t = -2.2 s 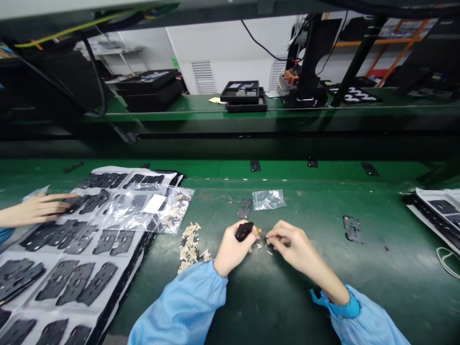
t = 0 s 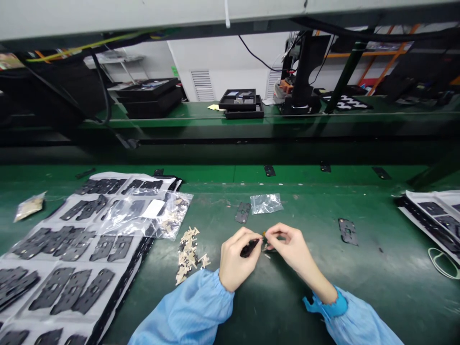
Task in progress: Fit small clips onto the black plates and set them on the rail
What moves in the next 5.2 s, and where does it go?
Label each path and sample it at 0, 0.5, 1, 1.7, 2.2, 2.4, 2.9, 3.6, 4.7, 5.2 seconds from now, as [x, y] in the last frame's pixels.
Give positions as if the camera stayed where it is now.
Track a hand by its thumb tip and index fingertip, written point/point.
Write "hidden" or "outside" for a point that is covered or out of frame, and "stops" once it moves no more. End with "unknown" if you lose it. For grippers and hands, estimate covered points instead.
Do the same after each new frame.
black plastic plate: [249, 248] [248, 245] [244, 235] [241, 223] [243, 224] [243, 224] [243, 226] [247, 231] [246, 228] [254, 241]
left hand: [260, 241]/[265, 240] [257, 238]/[264, 231] [257, 236]/[260, 237] [247, 225]/[244, 219] [249, 227]/[248, 220] [249, 227]/[248, 220] [250, 227]/[249, 222] [255, 231]/[253, 224] [250, 228]/[252, 226] [254, 234]/[257, 233]
right hand: [265, 234]/[267, 237] [263, 236]/[259, 233] [266, 236]/[265, 238] [265, 238]/[256, 238] [263, 237]/[255, 233] [264, 237]/[256, 234] [265, 238]/[255, 233] [262, 240]/[259, 241] [259, 242]/[257, 237] [264, 239]/[262, 240]

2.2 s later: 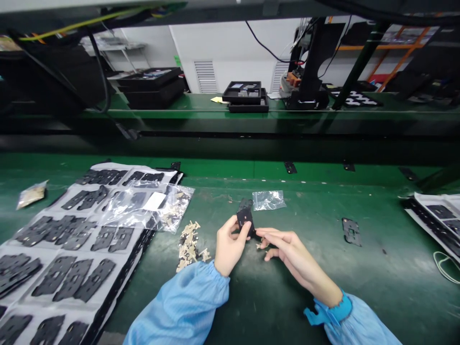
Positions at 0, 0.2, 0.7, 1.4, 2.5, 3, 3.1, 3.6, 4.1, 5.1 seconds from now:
black plastic plate: [246, 221] [246, 221] [246, 224] [250, 229] [250, 227] [258, 241] [260, 242] [261, 240] [256, 236] [287, 174]
left hand: [251, 224]/[250, 217] [251, 224]/[250, 217] [253, 224]/[251, 218] [257, 228]/[256, 221] [252, 225]/[255, 223] [257, 231]/[260, 230] [258, 233]/[262, 233] [259, 238]/[264, 238] [261, 241]/[269, 224] [259, 238]/[267, 234]
right hand: [266, 235]/[258, 231] [267, 235]/[258, 231] [268, 235]/[258, 230] [264, 237]/[261, 238] [262, 240]/[259, 235] [266, 237]/[265, 237] [269, 238]/[265, 241] [273, 244]/[264, 241] [266, 226]/[263, 224] [347, 231]/[352, 229]

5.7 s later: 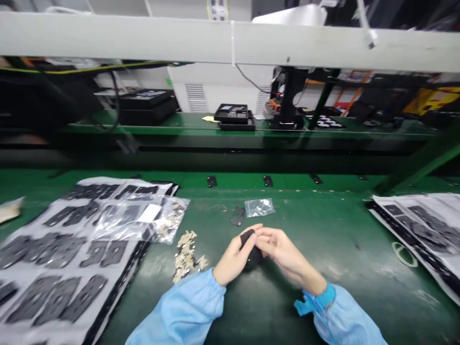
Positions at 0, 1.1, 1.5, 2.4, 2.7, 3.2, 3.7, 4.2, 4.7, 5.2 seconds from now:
black plastic plate: [250, 247] [194, 259] [189, 258] [178, 261] [186, 263] [224, 248] [245, 229] [238, 231] [239, 234] [236, 231]
small clip with tan backing: hidden hidden hidden [205, 249] [223, 243] [241, 238] [259, 230] [253, 232] [253, 238] [250, 231]
left hand: [254, 234]/[260, 226] [203, 260]/[199, 261] [200, 257]/[197, 261] [199, 258]/[200, 258] [194, 260]/[196, 263] [242, 241]/[244, 243] [259, 230]/[258, 237] [252, 234]/[252, 240] [251, 238]/[252, 243] [247, 234]/[248, 237]
right hand: [255, 238]/[248, 233] [247, 234]/[244, 239] [249, 236]/[247, 240] [205, 251]/[210, 251] [224, 246]/[227, 247] [248, 250]/[241, 246] [262, 229]/[262, 229] [259, 234]/[255, 236] [258, 236]/[253, 241] [261, 232]/[259, 236]

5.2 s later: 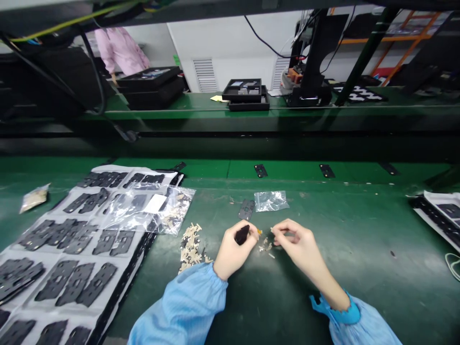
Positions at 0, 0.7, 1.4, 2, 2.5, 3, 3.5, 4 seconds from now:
black plastic plate: [242, 235] [242, 234] [248, 241] [252, 243] [246, 243] [244, 237] [251, 246] [252, 250]
small clip with tan backing: [259, 232] [261, 233] [262, 239] [271, 227] [268, 232] [266, 236] [271, 231] [265, 237]
left hand: [257, 235]/[257, 238] [260, 234]/[260, 236] [258, 239]/[262, 243] [262, 243]/[260, 247] [259, 237]/[261, 240] [259, 235]/[263, 240] [259, 242]/[266, 245] [263, 243]/[270, 237]
right hand: [272, 233]/[271, 237] [270, 245]/[263, 237] [263, 241]/[260, 243] [273, 229]/[274, 233] [271, 233]/[271, 236] [269, 237]/[270, 241] [272, 233]/[272, 236] [266, 238]/[265, 240]

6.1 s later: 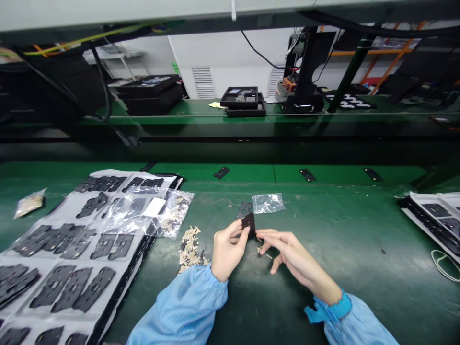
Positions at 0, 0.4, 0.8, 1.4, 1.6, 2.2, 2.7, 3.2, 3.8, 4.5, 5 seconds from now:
black plastic plate: [249, 225] [250, 227] [252, 230] [251, 233] [252, 233] [253, 235] [252, 233] [259, 241] [260, 240] [291, 174] [297, 180]
left hand: [250, 229]/[250, 219] [251, 230]/[251, 221] [254, 232]/[254, 223] [255, 231]/[254, 225] [255, 231]/[254, 224] [253, 230]/[254, 223] [255, 234]/[254, 230] [257, 239]/[260, 240] [257, 244]/[264, 242] [245, 213]/[242, 213] [239, 210]/[241, 210]
right hand: [265, 237]/[256, 238] [266, 235]/[257, 236] [262, 239]/[260, 240] [257, 241]/[261, 242] [257, 243]/[262, 243] [264, 242]/[260, 242] [264, 237]/[262, 235] [267, 242]/[258, 245] [268, 244]/[259, 246] [296, 180]/[289, 176] [275, 199]/[268, 195]

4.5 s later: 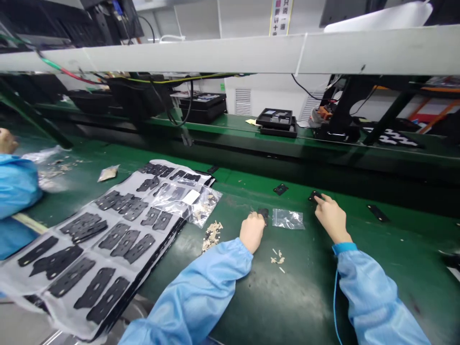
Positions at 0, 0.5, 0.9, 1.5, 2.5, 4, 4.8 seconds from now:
black plastic plate: [315, 196] [323, 202] stops
black plastic plate: [263, 216] [267, 213] [266, 241] [191, 247] [199, 236] [266, 238] [265, 241]
left hand: [264, 223]/[261, 222] [259, 218]/[261, 219] [257, 241]/[258, 244] [208, 242]/[212, 241] [211, 239]/[210, 241] [281, 247]/[278, 251] [273, 251]/[273, 255]
right hand: [319, 204]/[313, 199] [296, 216]/[290, 211] [274, 237]/[271, 226] [264, 246]/[263, 244] [273, 244]/[272, 242] [284, 244]/[282, 240] [282, 251]/[277, 255]

